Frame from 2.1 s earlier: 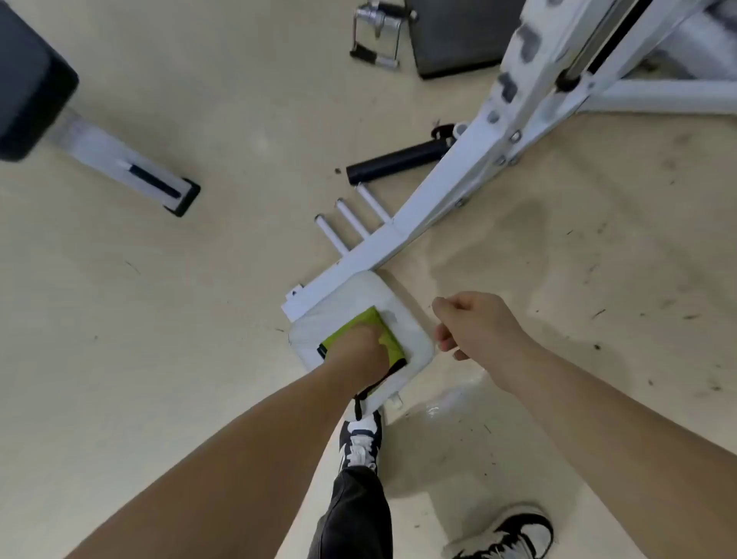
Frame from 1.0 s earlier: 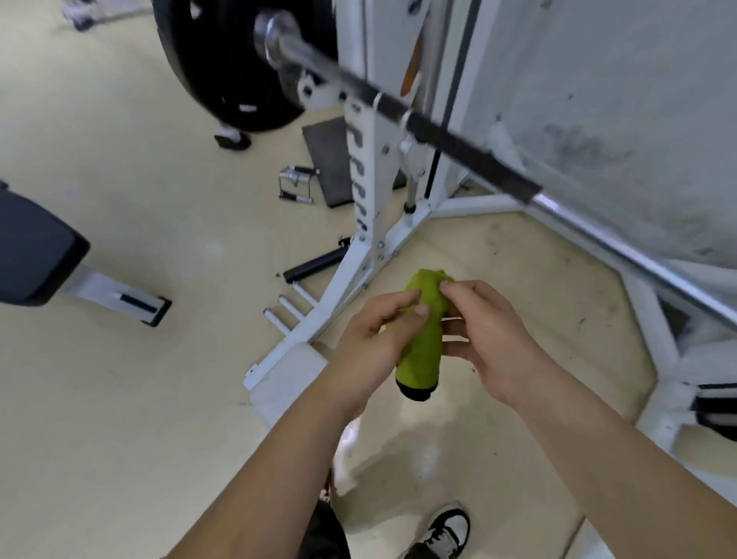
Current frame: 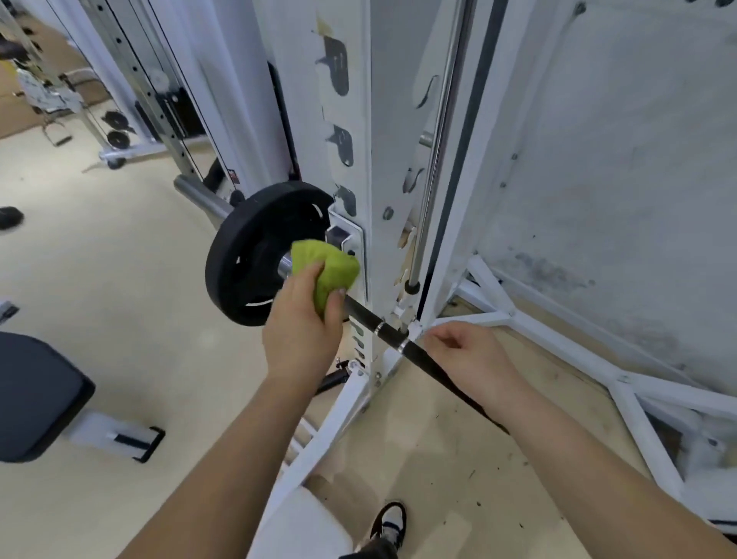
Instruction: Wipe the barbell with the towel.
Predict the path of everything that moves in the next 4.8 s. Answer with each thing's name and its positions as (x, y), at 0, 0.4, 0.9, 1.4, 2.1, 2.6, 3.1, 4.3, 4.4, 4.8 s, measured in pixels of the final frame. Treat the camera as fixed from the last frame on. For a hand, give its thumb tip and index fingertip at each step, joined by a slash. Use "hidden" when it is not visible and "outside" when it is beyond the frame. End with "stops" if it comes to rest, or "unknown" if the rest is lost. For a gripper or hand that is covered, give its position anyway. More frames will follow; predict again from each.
green towel with black trim: (326, 270) (320, 282) (327, 285) (317, 265) (330, 296) (330, 296) (311, 264) (401, 323) (376, 302) (379, 310)
left hand: (337, 295)/(327, 274) (328, 303)/(325, 292) (326, 321)/(335, 309) (321, 283)/(314, 281) (328, 327)/(335, 319) (337, 332)/(348, 316) (323, 288)/(314, 280) (397, 354)/(416, 339) (372, 325)/(385, 309) (366, 332)/(380, 313)
right hand: (428, 333)/(420, 340) (373, 327)/(379, 332) (378, 325)/(382, 331) (379, 324)/(383, 330) (381, 325)/(390, 331) (384, 325)/(383, 331) (378, 323)/(383, 331) (427, 360)/(446, 367) stops

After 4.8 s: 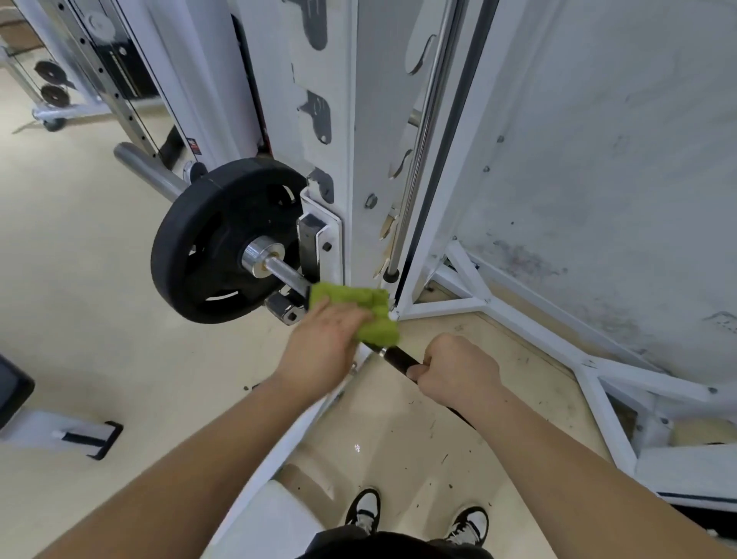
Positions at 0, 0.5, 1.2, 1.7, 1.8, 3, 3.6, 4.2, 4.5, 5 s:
green towel with black trim: (359, 309) (334, 304) (351, 341) (359, 355) (366, 363) (348, 279) (394, 322) (446, 375) (472, 388) (483, 402)
left hand: (344, 334)/(360, 313) (340, 351)/(345, 316) (356, 345)/(353, 326) (356, 345)/(357, 341) (353, 347)/(357, 342) (352, 315)/(355, 298) (395, 333)/(384, 337) (441, 393)/(443, 385) (474, 397)/(460, 395) (492, 450)/(501, 424)
right hand: (412, 365)/(432, 377) (413, 367)/(430, 380) (403, 360)/(406, 362) (404, 356)/(407, 359) (404, 358)/(407, 358) (409, 366)/(427, 375) (468, 409)/(481, 413) (469, 415)/(500, 429) (530, 427)/(516, 429) (553, 432)/(533, 426)

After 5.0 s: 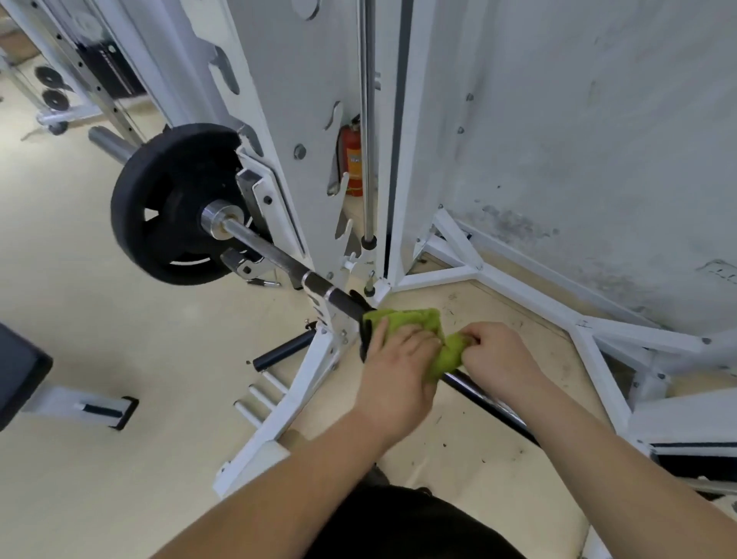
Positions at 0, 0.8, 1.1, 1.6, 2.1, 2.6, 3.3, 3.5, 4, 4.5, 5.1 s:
green towel with black trim: (415, 333) (317, 304) (406, 377) (394, 330) (536, 414) (651, 493) (727, 548) (663, 484) (633, 482) (505, 398) outside
left hand: (420, 374)/(431, 352) (310, 298)/(320, 293) (385, 351)/(403, 349) (424, 372)/(424, 345) (571, 459)/(565, 445) outside/(687, 529) outside (669, 513)/(661, 504) (628, 522)/(641, 476) (541, 427)/(506, 394) outside
right hand: (476, 355)/(462, 353) (422, 351)/(427, 361) (427, 352)/(424, 355) (531, 404)/(533, 426) (666, 515)/(651, 491) outside outside outside outside outside outside

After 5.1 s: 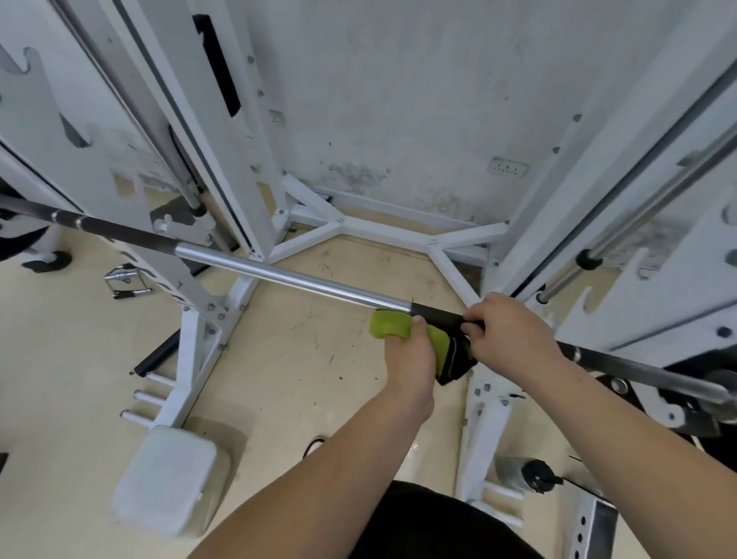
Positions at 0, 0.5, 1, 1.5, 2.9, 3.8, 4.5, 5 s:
green towel with black trim: (426, 340) (482, 306) (515, 318) (609, 355) (486, 391) (512, 373) (671, 413) (715, 383)
left hand: (419, 321)/(422, 325) (479, 332)/(479, 326) (487, 345)/(499, 336) (575, 381)/(598, 362) (482, 380)/(486, 380) (507, 359)/(514, 357) (677, 392)/(679, 387) (705, 415)/(713, 398)
right hand: (469, 323)/(467, 332) (584, 358)/(573, 350) (583, 358)/(584, 357) (714, 404)/(706, 404) (633, 393)/(635, 357) (596, 377)/(591, 373) outside outside

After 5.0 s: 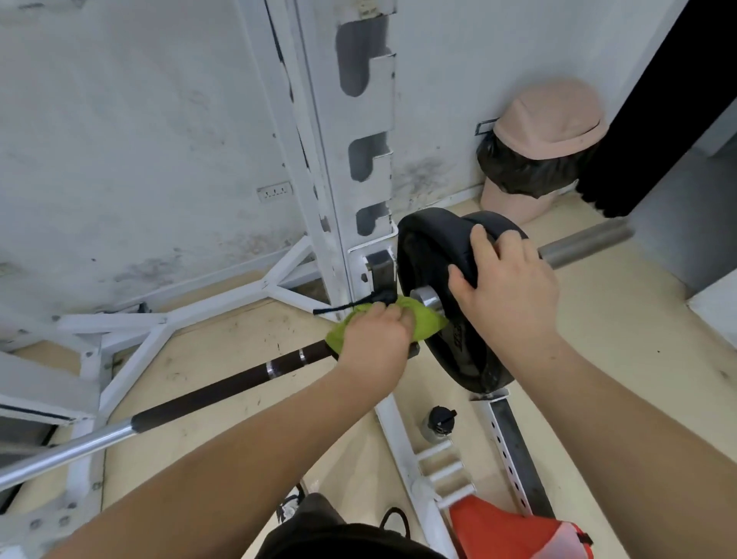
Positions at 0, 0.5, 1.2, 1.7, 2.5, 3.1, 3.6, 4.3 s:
green towel with black trim: (389, 313) (377, 327) (401, 318) (410, 315) (402, 311) (404, 319) (367, 328) (360, 329)
left hand: (393, 343)/(398, 324) (370, 348)/(381, 321) (389, 335)/(397, 316) (391, 337)/(399, 316) (390, 329)/(394, 313) (393, 344)/(395, 330) (358, 344)/(364, 311) (331, 370)/(350, 338)
right hand: (461, 270)/(489, 234) (456, 262)/(487, 246) (462, 266)/(498, 241) (459, 263)/(494, 237) (457, 256)/(492, 230) (454, 258)/(489, 232) (410, 319)/(411, 287) (398, 352)/(405, 341)

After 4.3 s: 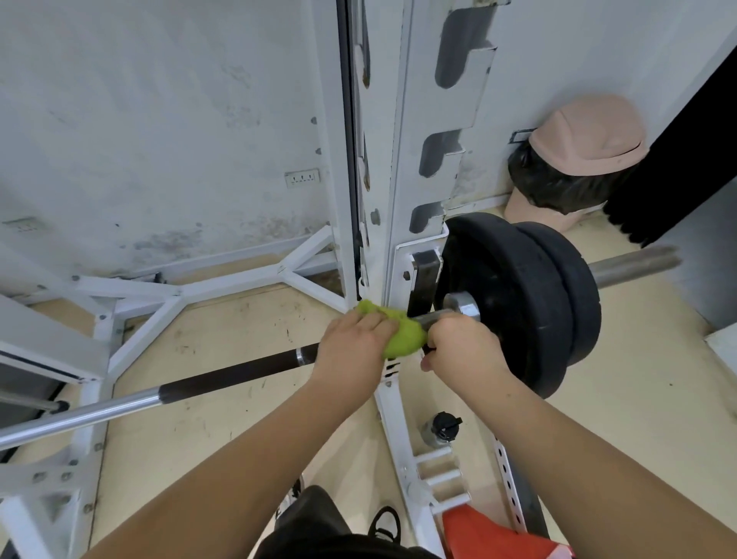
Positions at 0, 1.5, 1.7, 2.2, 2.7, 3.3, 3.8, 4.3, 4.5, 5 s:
green towel with black trim: (394, 327) (355, 341) (381, 329) (351, 318) (330, 350) (332, 330) (326, 329) (382, 370) (339, 367) (358, 366)
left hand: (361, 365)/(383, 335) (330, 382)/(352, 350) (352, 350)/(367, 336) (365, 365)/(371, 339) (258, 369)/(267, 367) (263, 364)/(270, 366) (263, 365)/(271, 364) (260, 369)/(266, 371) (257, 373)/(266, 372) (256, 375)/(265, 375)
right hand: (431, 355)/(438, 345) (435, 356)/(439, 359) (438, 358)/(437, 359) (361, 377)/(358, 302) (347, 351)/(342, 330) (366, 352)/(354, 332) (364, 363)/(355, 342) (393, 360)/(379, 359) (336, 361)/(328, 355) (347, 364)/(339, 354)

